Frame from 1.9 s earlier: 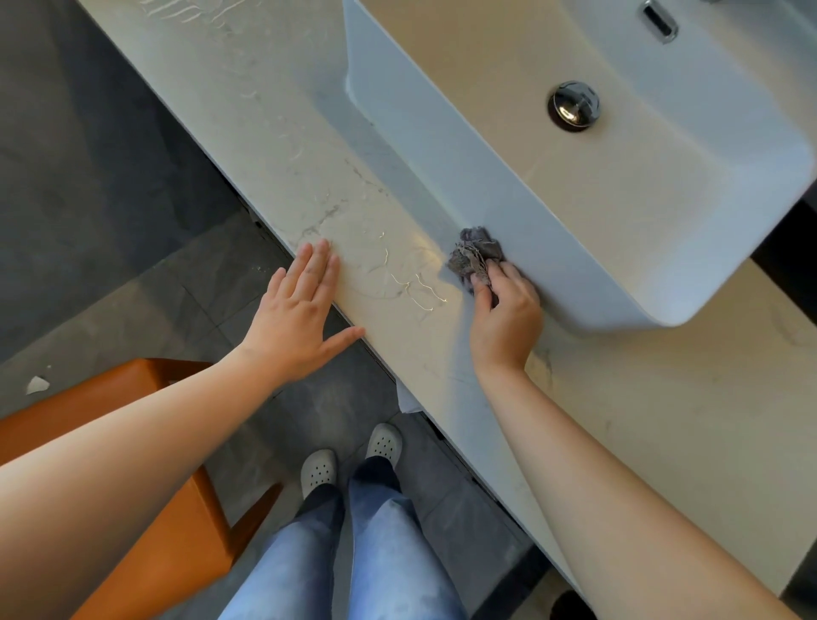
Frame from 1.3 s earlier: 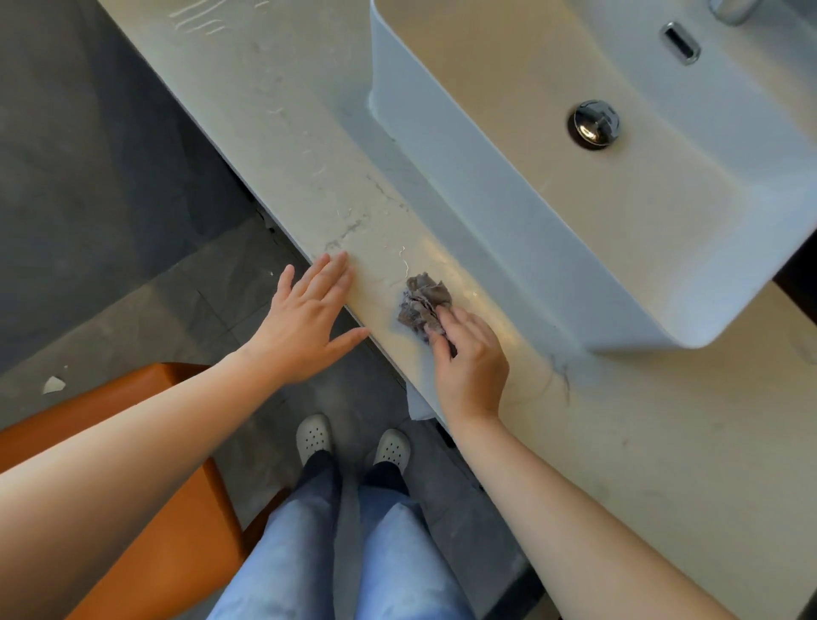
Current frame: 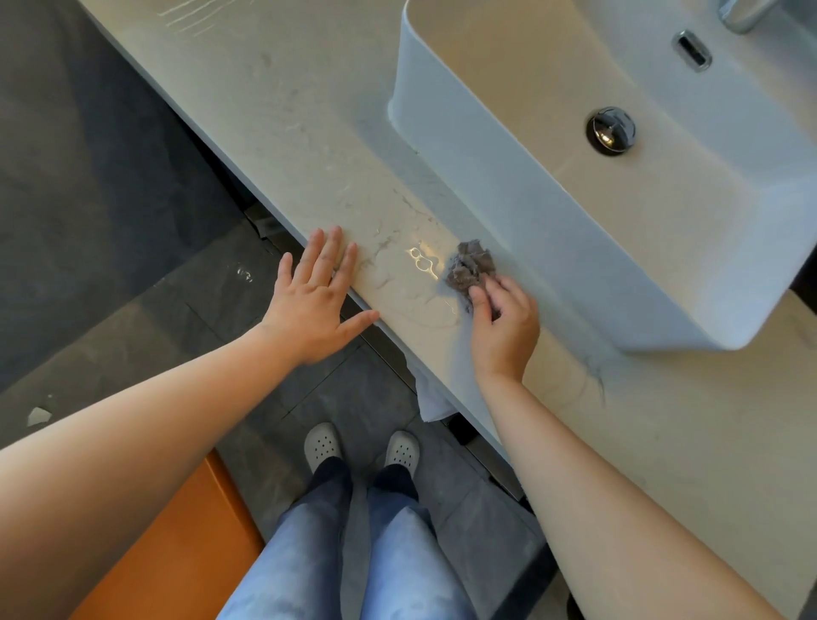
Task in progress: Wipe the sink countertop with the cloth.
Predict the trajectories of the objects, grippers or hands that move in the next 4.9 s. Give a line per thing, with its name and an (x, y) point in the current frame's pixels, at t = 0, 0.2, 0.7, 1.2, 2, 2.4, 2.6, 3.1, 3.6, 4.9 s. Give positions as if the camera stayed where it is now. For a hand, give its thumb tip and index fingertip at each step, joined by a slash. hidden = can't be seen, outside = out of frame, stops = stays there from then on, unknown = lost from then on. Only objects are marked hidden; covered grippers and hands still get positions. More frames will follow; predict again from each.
gray cloth: (470, 271) (429, 311) (512, 263) (483, 234) (402, 300) (473, 225) (466, 218) (431, 216) (344, 306) (393, 202)
left hand: (376, 309)/(352, 240) (363, 294)/(352, 238) (364, 296)/(353, 239) (358, 296)/(353, 242) (325, 263)/(312, 212) (328, 266)/(314, 213) (330, 264)/(311, 213) (330, 261)/(313, 216) (284, 248)/(274, 199) (287, 235)/(277, 177)
right hand: (474, 292)/(483, 278) (435, 334)/(443, 314) (518, 277)/(525, 269) (491, 246)/(499, 238) (419, 317)/(426, 297) (483, 237)/(488, 229) (476, 232)/(481, 224) (443, 231)/(449, 221) (366, 312)/(364, 293) (397, 224)/(410, 209)

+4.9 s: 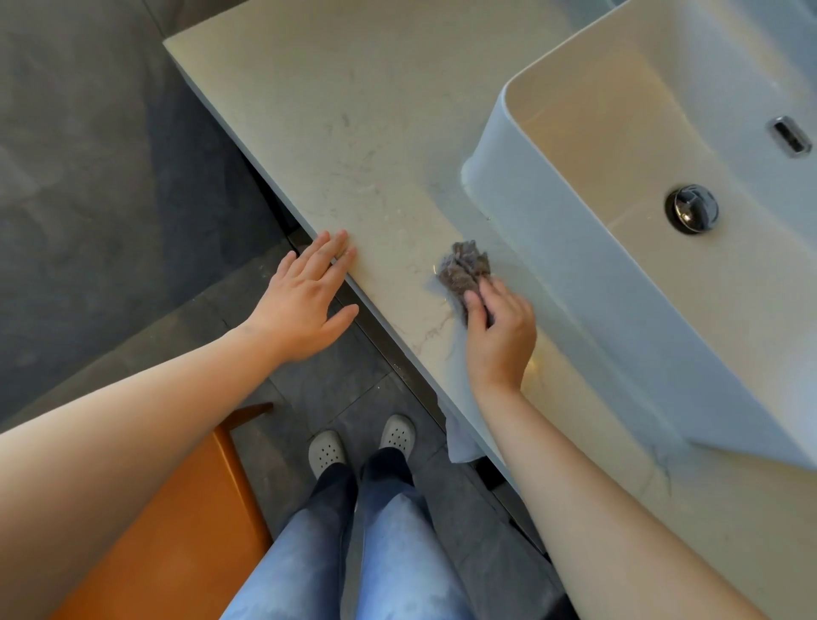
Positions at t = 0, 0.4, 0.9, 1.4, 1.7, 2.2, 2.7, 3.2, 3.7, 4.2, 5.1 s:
gray cloth: (465, 272) (406, 345) (499, 249) (479, 239) (433, 271) (471, 249) (462, 203) (369, 292) (492, 240) (439, 180) (442, 272)
left hand: (357, 301)/(351, 241) (357, 296)/(352, 240) (361, 297)/(352, 240) (361, 298)/(352, 239) (349, 287)/(342, 236) (329, 268)/(315, 212) (317, 256)/(307, 201) (312, 248)/(308, 202) (310, 246)/(308, 201) (309, 250)/(308, 204) (292, 257)/(298, 213)
right hand: (467, 295)/(480, 279) (424, 358)/(426, 333) (497, 274)/(511, 257) (480, 264)/(493, 245) (439, 298)/(449, 275) (479, 270)/(492, 246) (468, 221)/(478, 209) (385, 312)/(388, 284) (497, 262)/(507, 250) (434, 206)/(450, 192) (469, 267)/(494, 249)

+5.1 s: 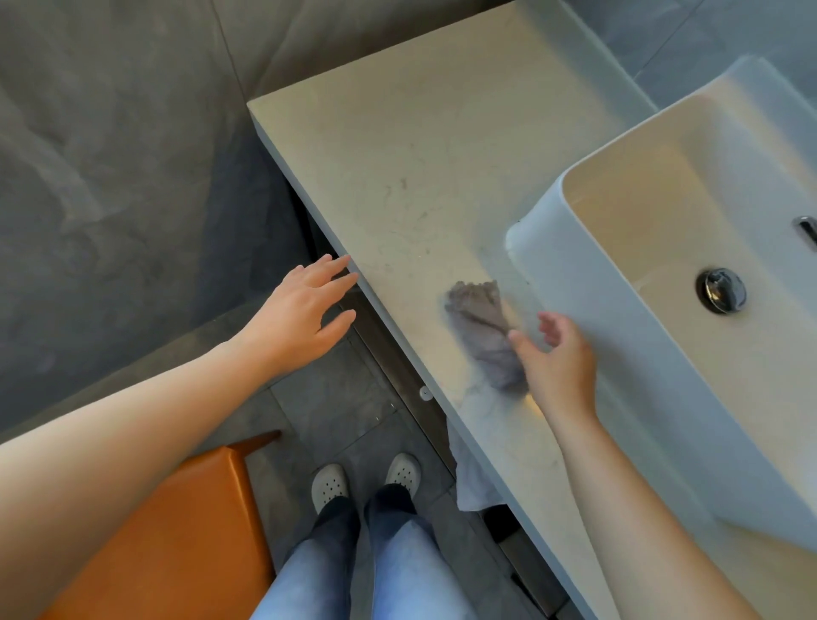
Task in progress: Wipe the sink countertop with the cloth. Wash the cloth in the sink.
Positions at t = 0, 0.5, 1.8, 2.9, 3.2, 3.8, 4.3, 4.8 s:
gray cloth: (485, 332) (505, 304) (586, 380) (399, 332) (504, 418) outside outside outside
left hand: (351, 310)/(358, 269) (387, 321)/(395, 281) (366, 365)/(364, 322) (320, 412)/(313, 378) (356, 387)/(360, 369) outside/(781, 296) outside outside
right hand: (513, 331)/(536, 314) (508, 322)/(523, 301) (585, 401)/(604, 386) (409, 346)/(409, 331) (512, 404)/(495, 409) outside outside outside

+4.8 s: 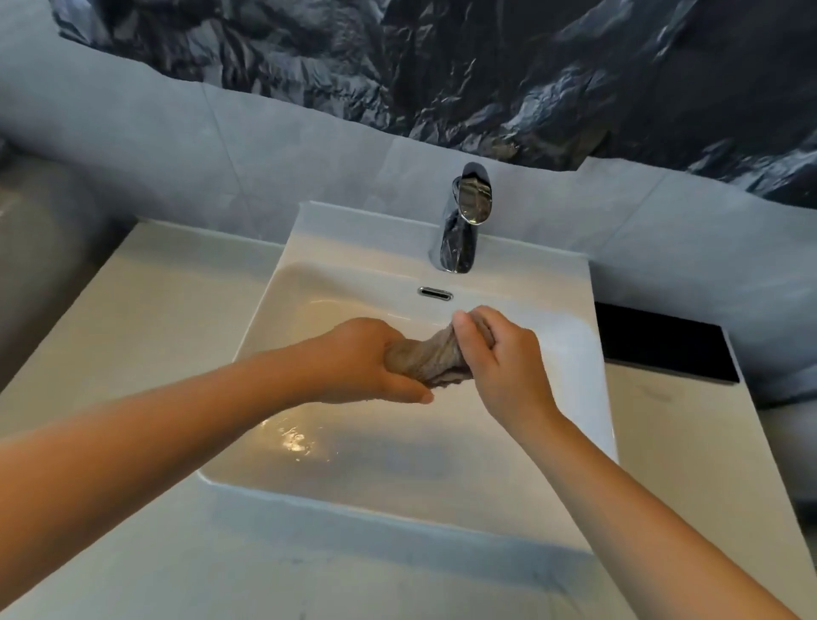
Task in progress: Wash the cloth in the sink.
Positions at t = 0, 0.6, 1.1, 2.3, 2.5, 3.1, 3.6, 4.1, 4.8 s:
gray cloth: (434, 355) (428, 367) (436, 385) (442, 405) (450, 396) (443, 397) (451, 386) (474, 387) (454, 399)
left hand: (432, 395)/(401, 381) (428, 382)/(419, 374) (438, 422)/(414, 411) (453, 395)/(442, 439) (448, 419)/(430, 434) (427, 398)/(430, 380) (447, 401)/(441, 387) (463, 424)/(444, 430) (446, 403)/(440, 386)
right hand: (459, 310)/(460, 346) (475, 355)/(470, 330) (455, 342)/(449, 387) (494, 376)/(467, 349) (482, 356)/(453, 375) (457, 385)/(454, 415) (465, 360)/(459, 397) (505, 380)/(511, 331) (469, 386)/(462, 419)

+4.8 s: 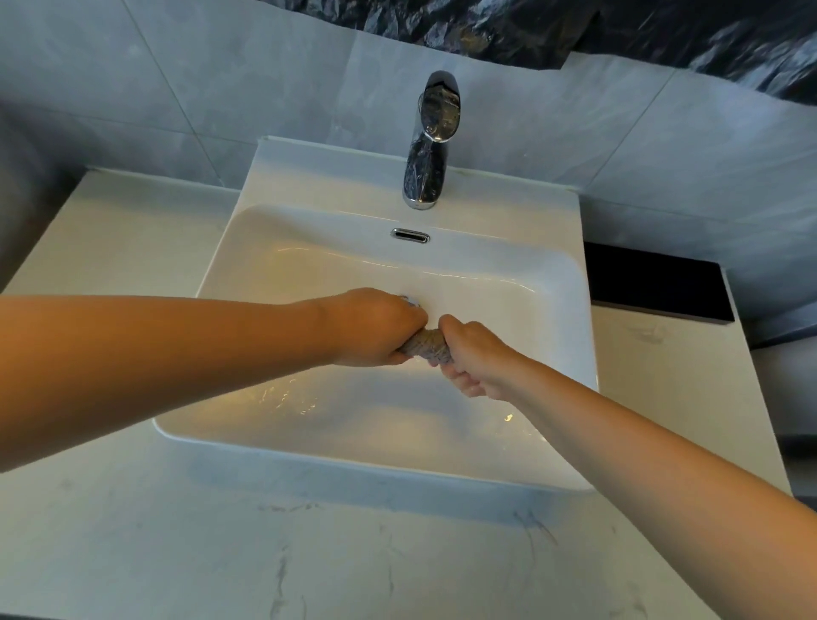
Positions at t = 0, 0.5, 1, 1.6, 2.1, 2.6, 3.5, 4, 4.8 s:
gray cloth: (428, 344) (427, 324) (338, 401) outside outside outside outside outside outside
left hand: (417, 347)/(413, 330) (435, 341)/(425, 339) (335, 399)/(339, 369) outside outside outside outside outside outside
right hand: (444, 329)/(435, 363) (456, 295)/(450, 305) (381, 345)/(365, 334) outside outside outside outside outside outside

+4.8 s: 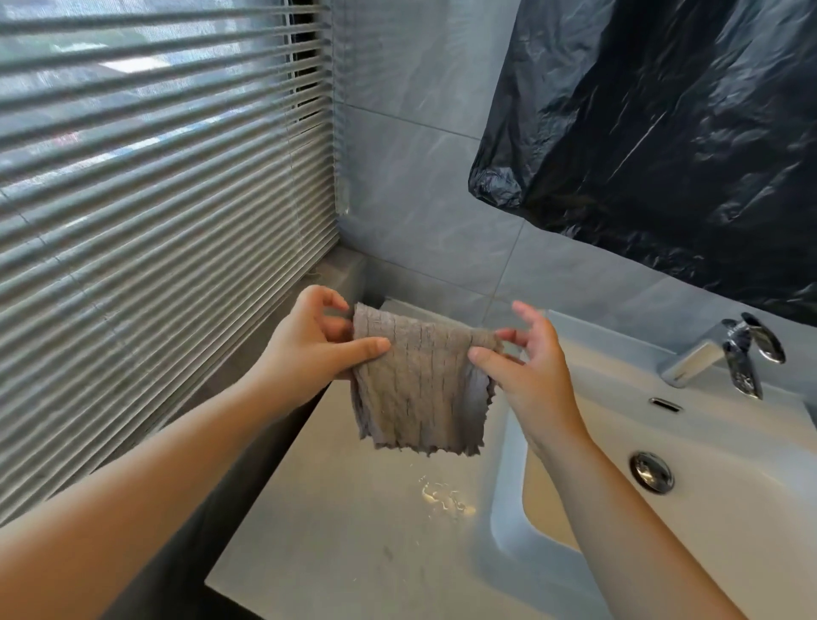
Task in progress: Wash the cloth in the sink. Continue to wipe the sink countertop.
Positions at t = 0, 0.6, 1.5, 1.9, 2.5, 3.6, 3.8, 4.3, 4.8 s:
gray cloth: (421, 381) (373, 428) (430, 395) (436, 369) (434, 319) (379, 335) (411, 318) (426, 318) (427, 342)
left hand: (385, 343)/(363, 310) (361, 381)/(371, 367) (410, 379)/(406, 386) (420, 371)/(411, 378) (349, 364)/(339, 359) (351, 352)/(350, 370) stops
right hand: (469, 350)/(499, 305) (402, 446)/(428, 388) (463, 379)/(448, 381) (460, 352)/(451, 349) (430, 316)/(428, 311) (377, 332)/(373, 325) (404, 312)/(405, 304) (426, 322)/(424, 310) (419, 334)/(418, 330)

